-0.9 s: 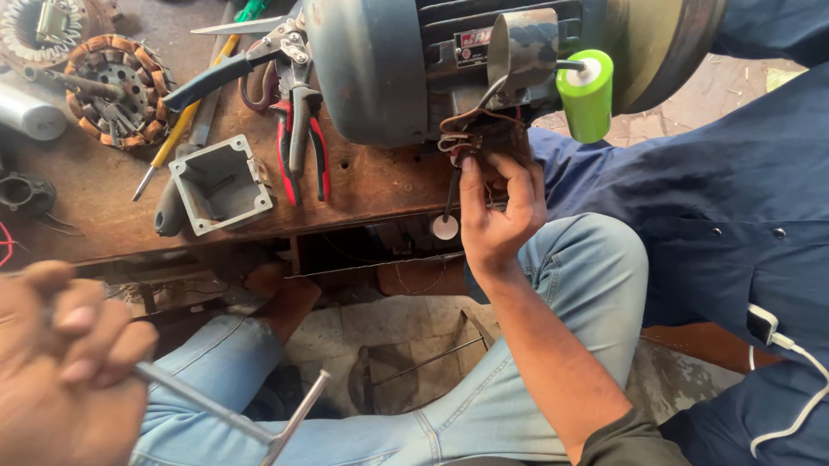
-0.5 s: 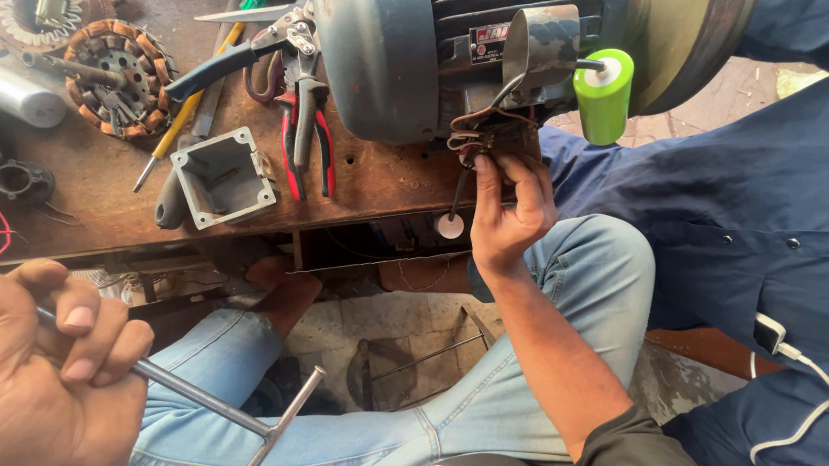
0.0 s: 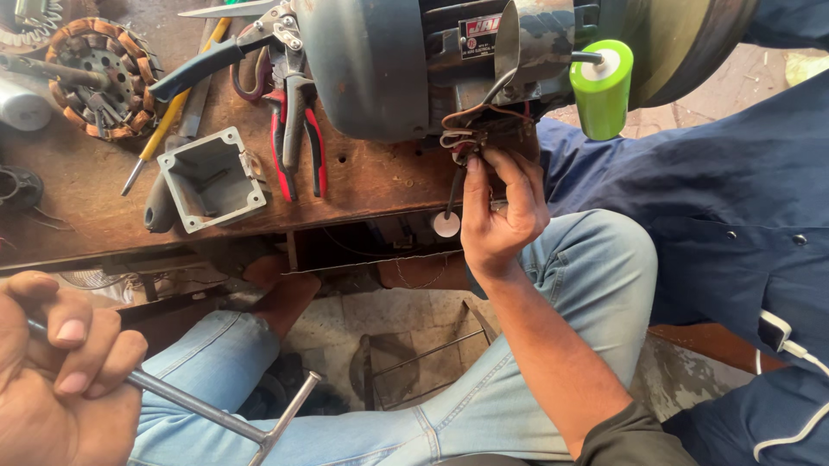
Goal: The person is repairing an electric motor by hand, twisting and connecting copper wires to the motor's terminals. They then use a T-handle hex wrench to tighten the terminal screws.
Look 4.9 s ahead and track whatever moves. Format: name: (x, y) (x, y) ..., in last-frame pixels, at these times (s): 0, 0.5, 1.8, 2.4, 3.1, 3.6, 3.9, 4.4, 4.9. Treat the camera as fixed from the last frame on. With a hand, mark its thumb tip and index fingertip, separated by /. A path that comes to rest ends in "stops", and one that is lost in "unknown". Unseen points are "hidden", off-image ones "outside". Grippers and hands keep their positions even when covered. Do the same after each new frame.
metal T-handle wrench: (162, 388) (158, 393) (158, 400) (247, 275) (194, 33) (226, 58) stops
left hand: outside/(40, 299) (4, 295)/(39, 297) (8, 302)/(42, 305) (91, 186)/(140, 198) outside outside outside outside (157, 330)/(158, 323)
right hand: (476, 157)/(490, 151) (473, 156)/(489, 152) (403, 209)/(409, 199) (294, 336)/(270, 305) (222, 96)/(233, 81) (312, 238)/(303, 231) (425, 339)/(436, 309) (425, 287)/(450, 288) (424, 244)/(439, 247)

